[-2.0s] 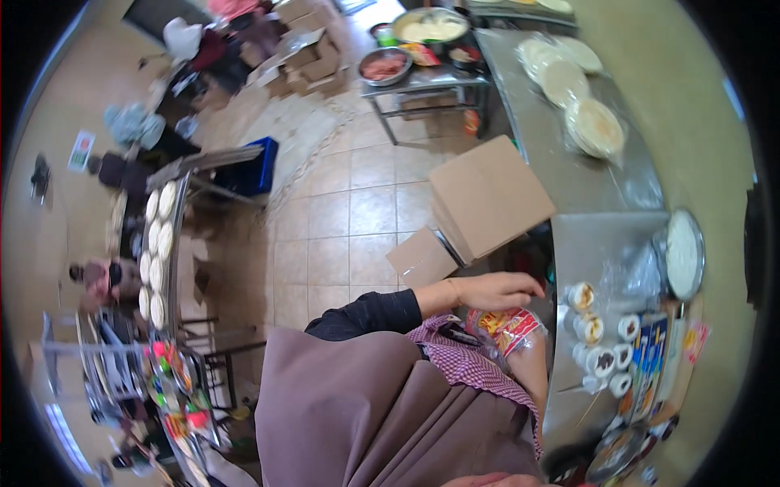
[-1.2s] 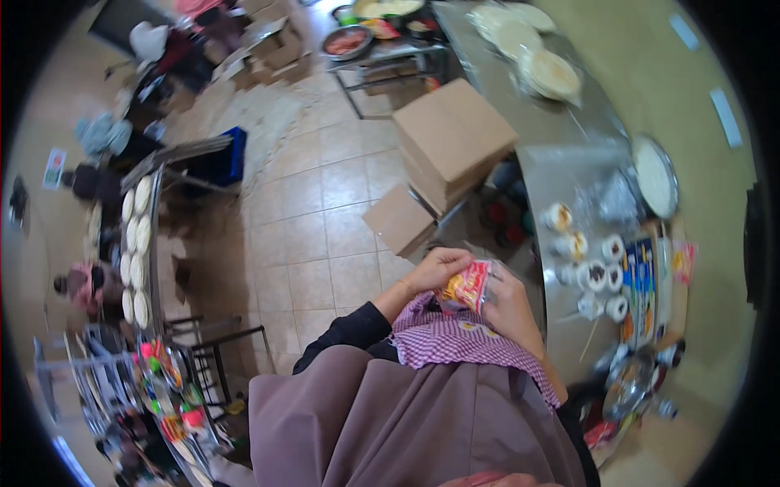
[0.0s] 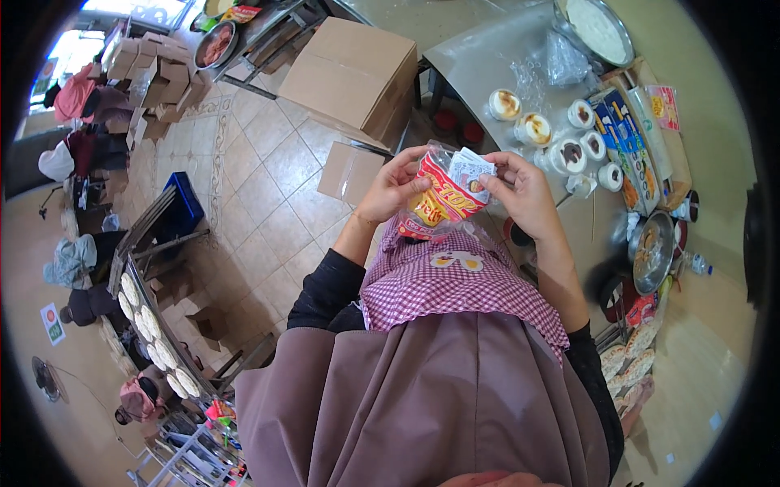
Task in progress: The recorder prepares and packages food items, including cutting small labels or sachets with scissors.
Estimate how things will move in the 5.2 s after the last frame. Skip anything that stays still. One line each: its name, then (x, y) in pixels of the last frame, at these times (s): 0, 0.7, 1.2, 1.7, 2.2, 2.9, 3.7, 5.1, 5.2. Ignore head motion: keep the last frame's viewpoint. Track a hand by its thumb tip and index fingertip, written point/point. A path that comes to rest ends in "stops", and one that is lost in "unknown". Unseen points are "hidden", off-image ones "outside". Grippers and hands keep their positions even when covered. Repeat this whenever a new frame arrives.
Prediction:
red and yellow Jelly plastic bag: (436, 200) (424, 184) (403, 134) (418, 130) (443, 81) (482, 73) (487, 67) stops
stack of white printed labels: (470, 172) (456, 143) (435, 111) (456, 108) (535, 84) (516, 104) (491, 81) (445, 66) (443, 66)
left hand: (431, 183)/(435, 151) (436, 171)/(442, 142) (418, 131)/(422, 99) (434, 123)/(446, 90) (445, 64)/(448, 42) (488, 57)/(459, 23) (487, 74)/(498, 76) (445, 60)/(461, 57) (446, 62)/(458, 56)
right hand: (482, 178)/(481, 162) (471, 139)/(469, 127) (452, 124)/(454, 101) (469, 118)/(478, 100) (556, 95)/(550, 89) (539, 109)/(533, 106) (503, 78)/(509, 69) (504, 71)/(501, 69) (499, 74)/(499, 71)

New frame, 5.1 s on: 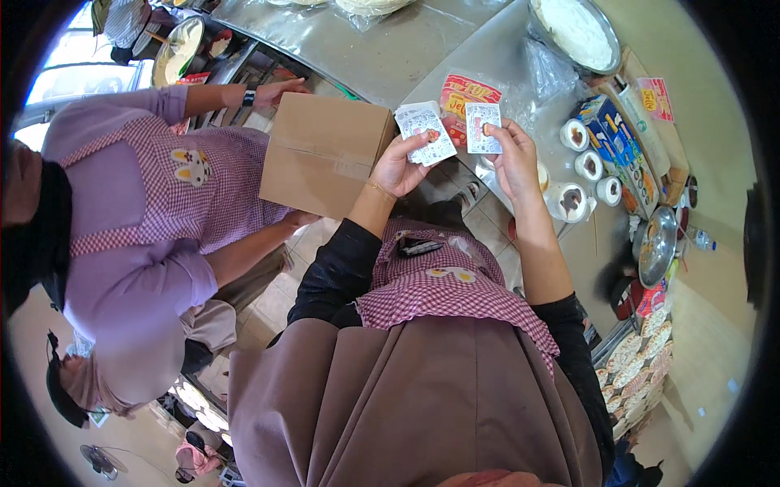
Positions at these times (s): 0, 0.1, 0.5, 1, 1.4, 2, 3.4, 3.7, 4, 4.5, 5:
stack of white printed labels: (425, 134) (424, 135) (423, 143) (422, 143) (438, 149) (448, 150) (443, 145) (451, 130) (451, 141) (439, 139) (421, 125)
small bunch of white printed labels: (484, 128) (483, 130) (488, 140) (464, 146) (489, 141) (491, 150) (502, 151) (485, 146) (487, 154) (496, 151) (506, 153)
left hand: (425, 132)/(441, 113) (427, 135)/(437, 114) (433, 146)/(441, 125) (428, 147)/(434, 125) (447, 155)/(450, 135) (458, 158)/(466, 140) (429, 133)/(455, 125) (451, 148)/(423, 112) (437, 134)/(447, 119) (433, 127)/(444, 115) (429, 126)/(431, 109)
right hand: (491, 125)/(487, 120) (486, 129)/(485, 123) (482, 129)/(479, 114) (452, 133)/(449, 127) (490, 125)/(490, 103) (490, 141)/(488, 122) (498, 137)/(498, 116) (458, 148)/(473, 126) (471, 145)/(472, 126) (486, 132)/(485, 124) (482, 151)/(480, 145)

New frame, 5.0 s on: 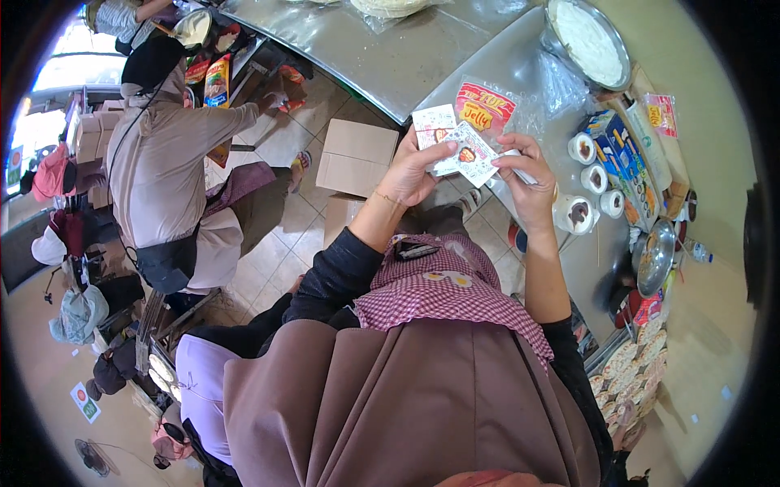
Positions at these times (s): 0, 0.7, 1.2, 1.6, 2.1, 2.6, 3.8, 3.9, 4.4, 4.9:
stack of white printed labels: (438, 135) (447, 141) (435, 137) (450, 142) (453, 153) (451, 152) (454, 162) (454, 162) (450, 160) (430, 146)
small bunch of white printed labels: (520, 168) (502, 145) (516, 154) (511, 152) (494, 157) (497, 178) (505, 181) (505, 178) (485, 184) (513, 199)
left hand: (447, 138)/(448, 119) (468, 148)/(455, 124) (434, 141)/(435, 112) (458, 151)/(461, 125) (459, 165)/(467, 138) (451, 152)/(462, 140) (451, 166)/(467, 135) (450, 167)/(468, 139) (445, 165)/(463, 134) (428, 140)/(445, 132)
right hand: (497, 165)/(496, 159) (502, 131)/(504, 110) (527, 136)/(525, 110) (496, 134)/(499, 132) (462, 156)/(474, 153) (470, 169)/(479, 159) (477, 184)/(482, 176) (480, 178)/(485, 173) (470, 184)/(470, 172) (488, 190)/(491, 173)

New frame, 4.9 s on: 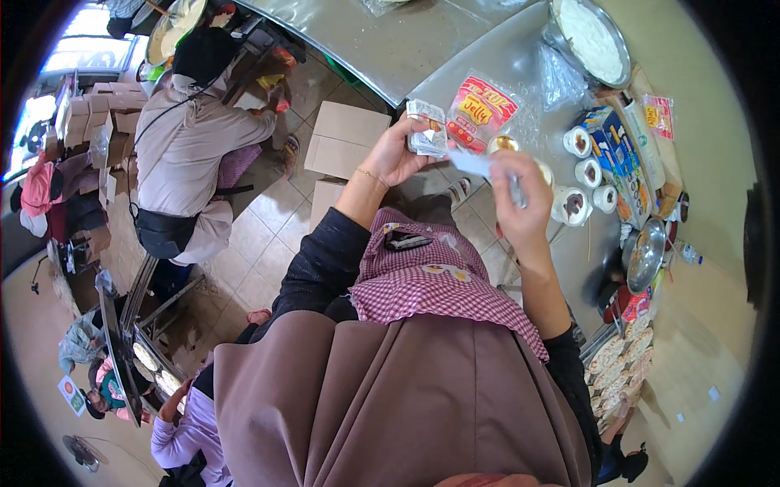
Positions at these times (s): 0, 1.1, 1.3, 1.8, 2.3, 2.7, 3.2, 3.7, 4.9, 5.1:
stack of white printed labels: (428, 129) (451, 138) (450, 136) (442, 139) (432, 141) (451, 159) (434, 126) (447, 136) (449, 150) (447, 154)
small bunch of white printed labels: (514, 186) (482, 163) (486, 172) (510, 162) (515, 169) (510, 159) (514, 165) (459, 184) (503, 170) (506, 165)
left hand: (427, 123)/(444, 117) (438, 108)/(461, 112) (439, 107)/(452, 111) (442, 118)/(459, 104) (444, 145)/(466, 122) (458, 167)/(476, 156) (418, 96)/(449, 97) (433, 106)/(468, 112) (449, 114)/(469, 121) (448, 117)/(472, 130)
right hand: (489, 176)/(494, 158) (480, 160)/(476, 144) (488, 170)/(481, 153) (508, 157)/(503, 142) (505, 170)/(497, 157) (515, 137)/(497, 125) (489, 157)/(503, 122) (456, 171)/(456, 143) (476, 156)/(478, 150) (475, 155)/(477, 151)

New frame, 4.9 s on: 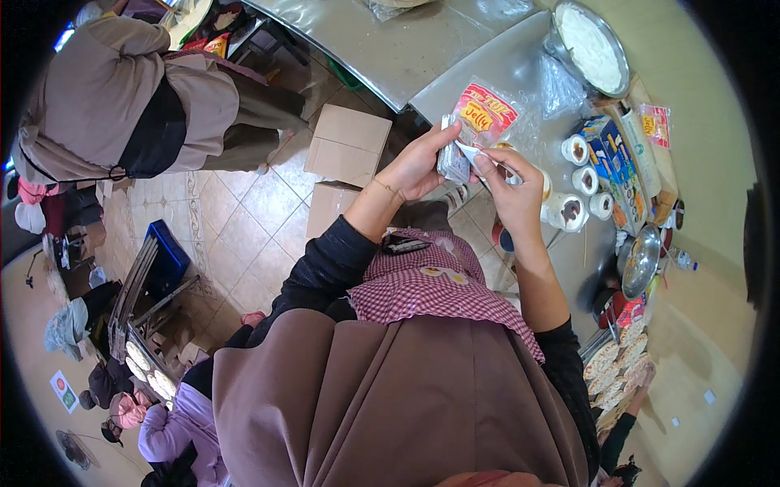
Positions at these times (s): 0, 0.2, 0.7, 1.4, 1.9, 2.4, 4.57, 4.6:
stack of white printed labels: (452, 153) (450, 157) (450, 151) (438, 131) (447, 133) (453, 137) (470, 151) (464, 153)
small bunch of white printed labels: (505, 173) (507, 169) (503, 162) (497, 147) (467, 166) (481, 162) (487, 209) (488, 210)
left hand: (454, 119)/(472, 125) (452, 121)/(475, 135) (455, 119)/(479, 141) (430, 98)/(463, 118) (440, 104)/(457, 111) (440, 101)/(458, 108) (483, 163)/(500, 147) (476, 164)/(495, 146)
right hand: (479, 160)/(481, 153) (478, 158)/(480, 155) (476, 155)/(479, 153) (510, 157)/(498, 125) (471, 164)/(463, 139) (475, 156)/(473, 138) (492, 205)/(482, 184) (488, 208)/(477, 187)

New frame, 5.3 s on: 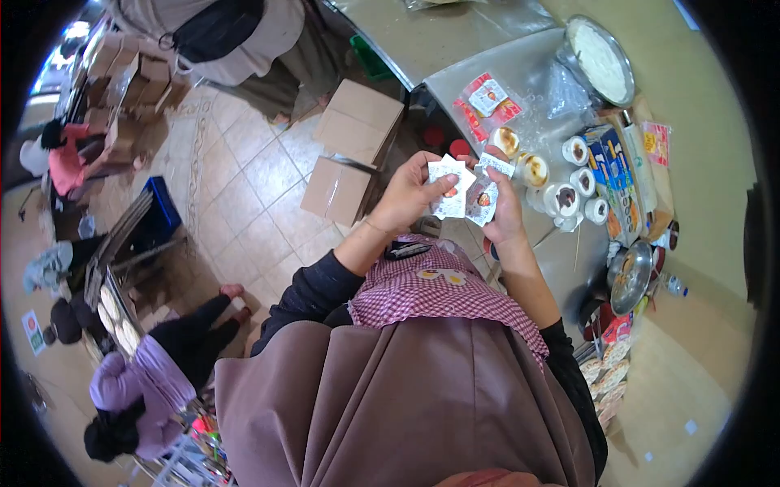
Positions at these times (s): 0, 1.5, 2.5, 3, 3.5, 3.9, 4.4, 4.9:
stack of white printed labels: (450, 187) (217, 377) (266, 438) (320, 454) (353, 486) outside outside outside
left hand: (451, 178)/(449, 168) (222, 383)/(218, 369) (264, 435)/(265, 432) (326, 455)/(323, 455) (357, 486)/(356, 486) outside outside outside
right hand: (491, 170)/(481, 146) (214, 387)/(210, 386) (263, 444)/(263, 443) (314, 457)/(320, 456) outside/(355, 486) outside outside outside

